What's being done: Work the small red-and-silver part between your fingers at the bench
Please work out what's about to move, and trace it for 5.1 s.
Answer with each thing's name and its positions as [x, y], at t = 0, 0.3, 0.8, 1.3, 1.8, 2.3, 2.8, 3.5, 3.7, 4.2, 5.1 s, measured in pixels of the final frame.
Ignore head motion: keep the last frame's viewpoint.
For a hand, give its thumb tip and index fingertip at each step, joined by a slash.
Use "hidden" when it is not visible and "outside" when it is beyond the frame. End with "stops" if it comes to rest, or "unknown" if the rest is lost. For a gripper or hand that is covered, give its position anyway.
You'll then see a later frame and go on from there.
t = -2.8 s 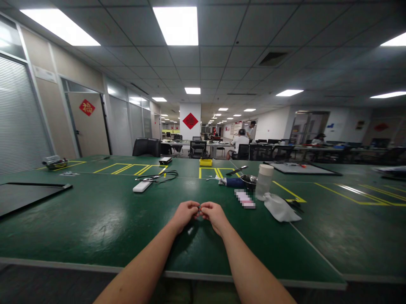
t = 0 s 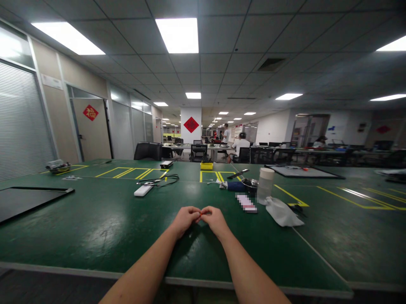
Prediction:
left hand: [201, 216]/[203, 216] [201, 215]/[201, 214] [202, 214]/[201, 214] [202, 215]/[201, 213] [202, 213]/[201, 212] [200, 209]/[200, 206] [203, 214]/[203, 211] stops

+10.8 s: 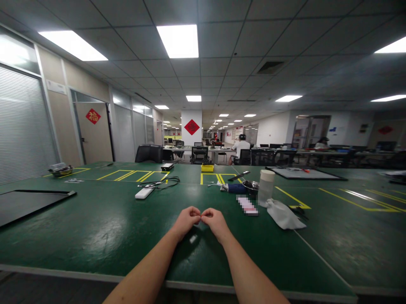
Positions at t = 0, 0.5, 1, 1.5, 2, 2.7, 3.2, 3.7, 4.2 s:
left hand: [200, 219]/[200, 215] [201, 218]/[200, 216] [201, 217]/[200, 217] [201, 219]/[200, 219] [200, 218]/[199, 217] [199, 218]/[201, 216] [207, 231]/[211, 222] [206, 228]/[210, 226] [160, 215]/[163, 217]
right hand: [202, 218]/[202, 217] [201, 218]/[201, 217] [202, 218]/[201, 217] [201, 219]/[200, 217] [203, 214]/[202, 215] [203, 214]/[202, 216] [211, 208]/[210, 212] [212, 208]/[210, 212] [211, 210]/[209, 216]

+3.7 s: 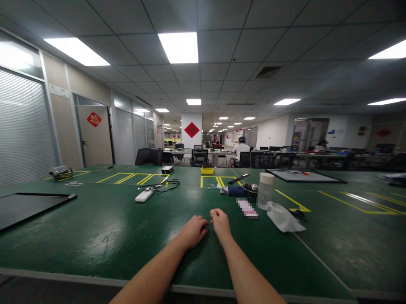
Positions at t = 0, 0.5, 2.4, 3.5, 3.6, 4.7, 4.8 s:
left hand: [206, 232]/[210, 230] [160, 219]/[163, 221] unknown
right hand: [213, 211]/[210, 215] [211, 214]/[209, 219] [208, 216]/[208, 223] [206, 226]/[202, 226] [206, 226]/[202, 226] [207, 219]/[205, 218] [207, 220]/[204, 219]

